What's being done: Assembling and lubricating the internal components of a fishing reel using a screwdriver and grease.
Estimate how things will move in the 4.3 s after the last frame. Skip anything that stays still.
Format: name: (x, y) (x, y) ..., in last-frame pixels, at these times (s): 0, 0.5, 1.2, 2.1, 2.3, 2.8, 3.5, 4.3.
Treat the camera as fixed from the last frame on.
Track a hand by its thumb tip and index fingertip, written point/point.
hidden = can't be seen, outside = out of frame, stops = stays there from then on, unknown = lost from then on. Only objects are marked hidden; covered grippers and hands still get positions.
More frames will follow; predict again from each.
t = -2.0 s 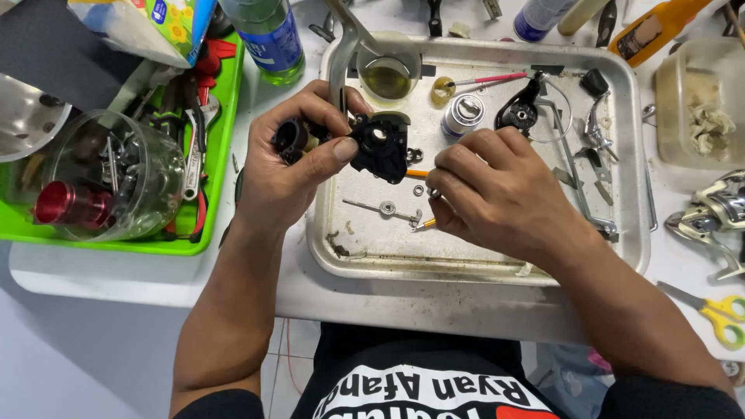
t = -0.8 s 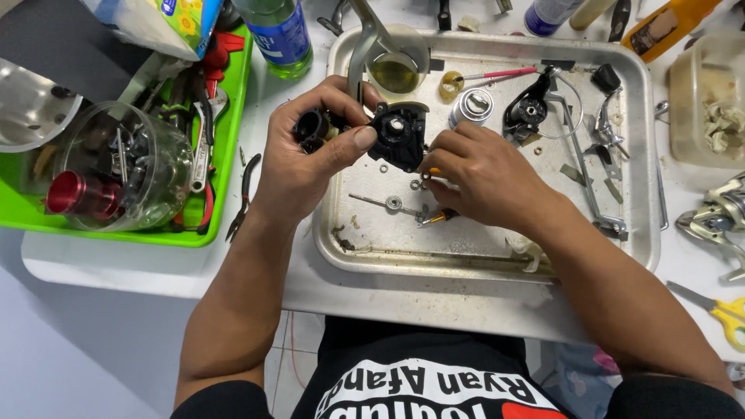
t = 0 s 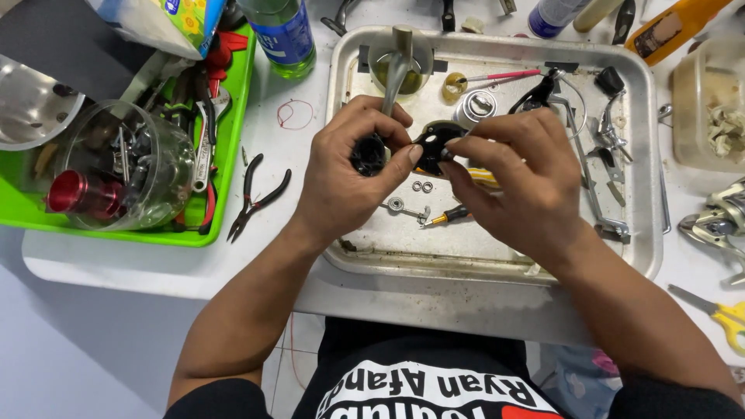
fishing reel body with silver foot: (370, 152) (380, 163) (387, 169) (389, 171) (388, 172) (384, 198) (373, 179) (375, 158)
black reel side cover: (438, 147) (444, 157) (449, 161) (450, 163) (453, 162) (467, 178) (452, 166) (425, 193)
black and orange screwdriver: (456, 213) (456, 213) (456, 213) (456, 213) (456, 213) (456, 213) (456, 213) (526, 189)
left hand: (418, 149)/(406, 147) (426, 163)/(417, 157) (431, 165)/(421, 162) (433, 166)/(424, 163) (432, 165)/(425, 160) (436, 183)/(432, 173) (421, 166)/(420, 155) (416, 177)/(424, 170)
right hand: (442, 154)/(456, 143) (444, 155)/(463, 135) (447, 162)/(452, 132) (453, 166)/(460, 129) (456, 168)/(465, 133) (469, 179)/(491, 164) (473, 182)/(497, 139) (513, 203)/(508, 177)

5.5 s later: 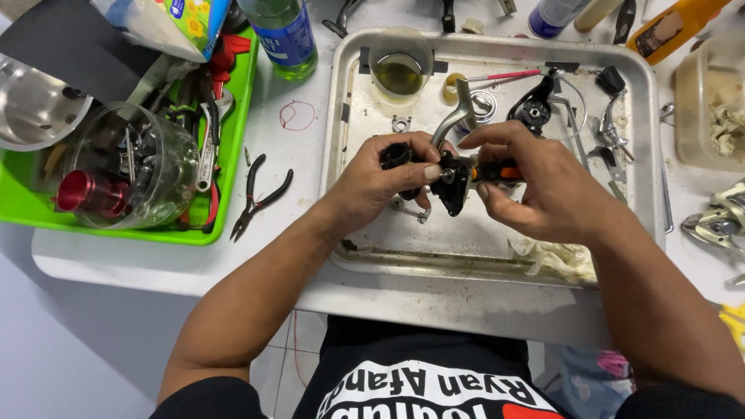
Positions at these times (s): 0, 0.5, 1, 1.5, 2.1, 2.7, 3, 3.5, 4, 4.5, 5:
fishing reel body with silver foot: (398, 156) (388, 149) (400, 162) (366, 136) (371, 140) (396, 157) (396, 158) (397, 159) (394, 159) (395, 163) (380, 150)
black reel side cover: (451, 182) (448, 160) (449, 164) (423, 133) (428, 137) (442, 162) (448, 162) (447, 162) (445, 163) (448, 161) (444, 153)
black and orange screwdriver: (498, 172) (543, 145) (457, 192) (456, 213) (440, 198) (459, 182) (467, 173) (476, 155) (475, 154) (481, 156) (487, 146)
small metal bearing: (448, 176) (441, 161) hidden hidden hidden (449, 221) stops
small metal bearing: (426, 186) (426, 186) (426, 186) (426, 186) hidden hidden hidden hidden hidden hidden (440, 145)
left hand: (438, 172)/(437, 172) (430, 154)/(424, 157) (433, 164)/(427, 164) (398, 130)/(394, 131) (405, 137)/(399, 135) (427, 160)/(420, 159) (426, 160)/(422, 159) (426, 160)/(423, 158) (428, 159)/(423, 158) (431, 159)/(426, 159) (423, 146)/(415, 149)
right hand: (486, 189)/(471, 145) (508, 148)/(523, 135) (440, 172)/(445, 165) (460, 223)/(455, 212) (439, 207)/(437, 185) (446, 168)/(444, 152) (445, 172)/(452, 146) (442, 167)/(457, 142) (445, 166)/(453, 144) (449, 160)/(452, 139) (464, 151)/(463, 117)

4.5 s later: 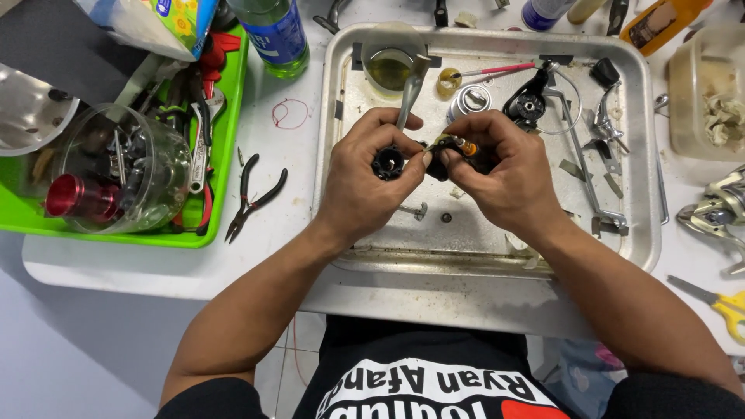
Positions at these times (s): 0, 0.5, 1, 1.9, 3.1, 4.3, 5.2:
fishing reel body with silver foot: (389, 161) (373, 148) (380, 149) (337, 125) (313, 130) (340, 131) (388, 159)
black reel side cover: (442, 157) (438, 149) (443, 148) (441, 197) stops
black and orange screwdriver: (475, 151) (481, 142) (487, 135) (488, 173) (490, 214) hidden hidden
small metal bearing: (411, 183) (411, 183) (411, 183) (411, 183) hidden (402, 163) hidden
left hand: (425, 156)/(419, 156) (416, 142)/(408, 146) (423, 146)/(412, 146) (383, 113)/(382, 104) (263, 83)/(329, 79) (277, 84)/(359, 89) (352, 137)/(414, 120)
right hand: (443, 157)/(445, 135) (457, 147)/(456, 112) (464, 147)/(460, 138) (466, 184)/(480, 173) (403, 177)/(413, 167) (407, 170)/(411, 155) (392, 156)/(408, 148)

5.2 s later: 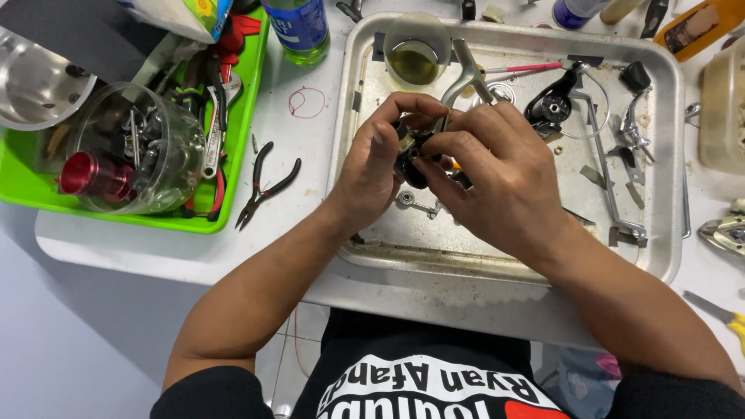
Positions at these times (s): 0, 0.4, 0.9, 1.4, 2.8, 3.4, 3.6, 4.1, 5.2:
fishing reel body with silver foot: (411, 155) (413, 161) (418, 159) (410, 149) (410, 141) (418, 141) (384, 117) (358, 106) (404, 143)
small metal bearing: hidden hidden hidden (404, 155) hidden hidden (438, 141) hidden hidden
left hand: (378, 130)/(439, 115) (385, 138)/(445, 122) (385, 133)/(448, 120) (359, 116)/(437, 111) (372, 121)/(435, 100) (391, 136)/(443, 105) (334, 90)/(400, 70) (283, 72)/(370, 54) (351, 105)/(439, 104)
right hand: (414, 151)/(432, 144) (423, 149)/(440, 140) (419, 149)/(451, 150) (425, 158)/(417, 155) (427, 152)/(429, 137) (421, 158)/(432, 138) (438, 142)/(451, 127) (408, 172)/(408, 148) (413, 150)/(431, 133)

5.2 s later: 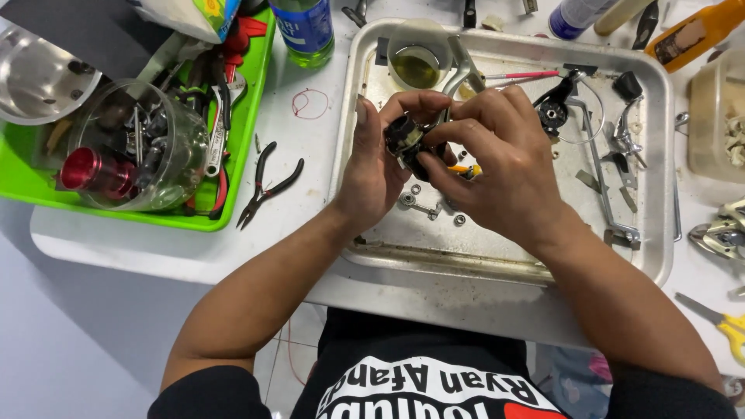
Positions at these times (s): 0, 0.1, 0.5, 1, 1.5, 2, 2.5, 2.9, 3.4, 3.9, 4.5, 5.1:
fishing reel body with silver foot: (411, 142) (411, 143) (409, 146) (409, 147) (407, 148) (406, 150) (410, 150) (414, 153) (413, 154) (422, 117) (414, 119) (424, 137)
left hand: (361, 104)/(444, 105) (366, 106)/(445, 104) (352, 102)/(442, 102) (347, 101)/(442, 107) (343, 109)/(443, 109) (343, 108)/(444, 110) (349, 106)/(445, 111) (358, 114)/(454, 116) (367, 113)/(437, 112) (415, 133)/(418, 87) (419, 123)/(427, 105) (402, 108)/(447, 102)
right hand: (418, 150)/(436, 134) (416, 148)/(435, 136) (431, 148)/(429, 146) (429, 156)/(423, 149) (435, 156)/(425, 154) (433, 164)/(420, 153) (434, 166)/(428, 153) (434, 158)/(429, 154) (440, 166)/(441, 135) (508, 71)/(488, 93) (500, 84)/(477, 97) (499, 76)/(479, 84)

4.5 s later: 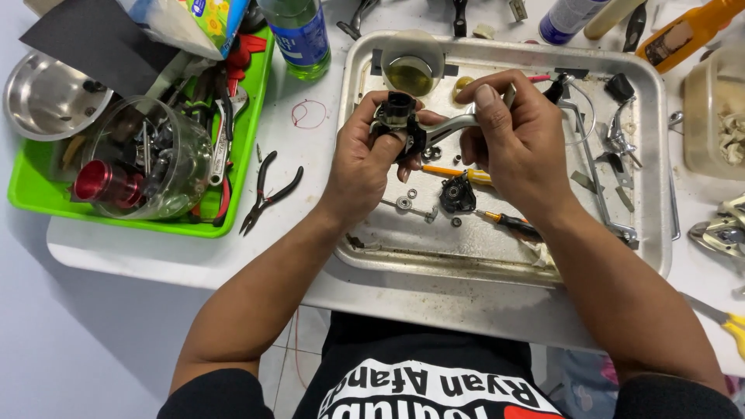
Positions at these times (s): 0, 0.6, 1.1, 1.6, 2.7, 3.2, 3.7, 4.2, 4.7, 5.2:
fishing reel body with silver foot: (402, 126) (412, 142) (413, 151) (416, 159) (424, 165) (416, 141) (417, 136) (427, 157) (392, 140) (375, 134)
crumpled white tissue: (539, 254) (539, 254) (539, 254) (539, 254) (605, 194) (567, 101) (552, 105) (470, 189) (509, 249) (514, 254)
left hand: (406, 129)/(414, 113) (388, 115)/(433, 109) (387, 109)/(444, 123) (391, 123)/(452, 135) (423, 162)/(457, 142) (383, 116)/(444, 96) (359, 110)/(440, 95) (465, 200)/(466, 127) (378, 113)/(414, 101) (391, 119)/(405, 107)
right hand: (480, 90)/(461, 103) (480, 83)/(463, 91) (486, 83)/(464, 88) (517, 84)/(465, 83) (606, 219)/(634, 197) (568, 105)/(587, 94) (547, 113)/(570, 102) (476, 205)/(478, 188) (491, 262)/(496, 235) (470, 206)/(465, 188)

